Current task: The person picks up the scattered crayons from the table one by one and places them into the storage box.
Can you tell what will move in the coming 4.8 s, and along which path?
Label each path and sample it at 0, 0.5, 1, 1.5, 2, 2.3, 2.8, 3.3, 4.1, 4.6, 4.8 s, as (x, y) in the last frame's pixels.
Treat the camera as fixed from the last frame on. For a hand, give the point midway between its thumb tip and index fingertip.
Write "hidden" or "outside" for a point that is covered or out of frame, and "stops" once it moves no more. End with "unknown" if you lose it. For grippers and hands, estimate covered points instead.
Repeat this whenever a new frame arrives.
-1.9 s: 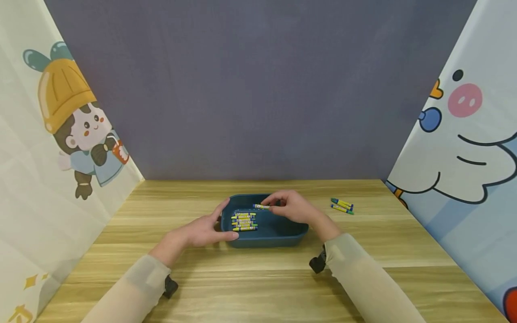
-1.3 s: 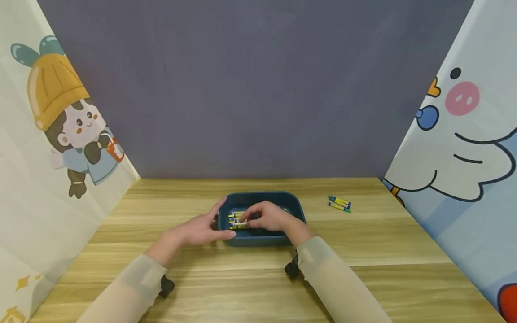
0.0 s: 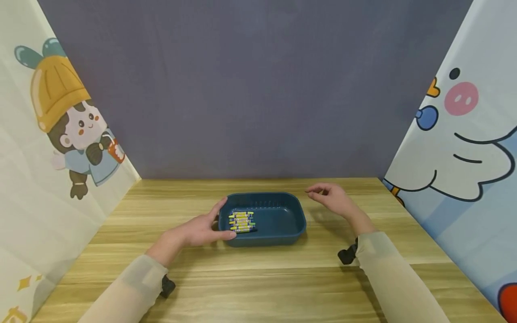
green crayon with yellow wrapper: (339, 208) (339, 208) (339, 208) (324, 197) (274, 195) (257, 204) (264, 213) stops
right hand: (310, 195) (344, 208) (345, 211) (330, 200) (280, 197) (263, 204) (269, 213) (268, 213) (315, 195) (344, 204) (346, 206)

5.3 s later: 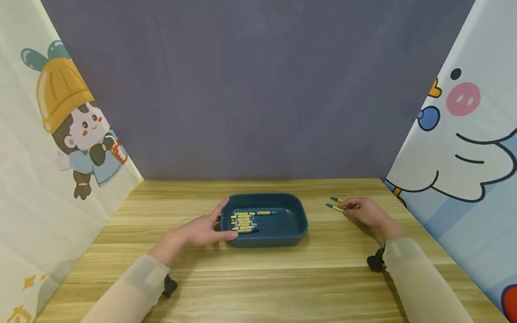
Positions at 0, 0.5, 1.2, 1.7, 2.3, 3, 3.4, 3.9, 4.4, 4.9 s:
dark green crayon with yellow wrapper: (337, 208) (318, 198) (271, 209) (268, 216) stops
blue crayon with yellow wrapper: (340, 200) (340, 200) (340, 200) (340, 200) (340, 200) (340, 200) (340, 200) (340, 200) (343, 200) (320, 195)
right hand: (344, 212) (326, 201) (277, 210) (273, 218) (273, 218) (271, 210) (302, 191) (344, 203) (349, 203) (328, 198)

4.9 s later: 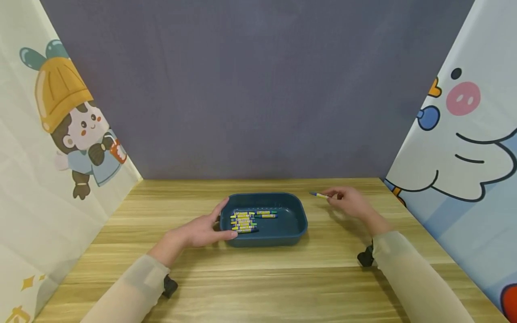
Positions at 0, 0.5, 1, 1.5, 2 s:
blue crayon with yellow wrapper: (321, 195) (287, 200) (270, 210) (267, 219) (267, 221)
right hand: (328, 198) (294, 202) (274, 212) (272, 220) (273, 223)

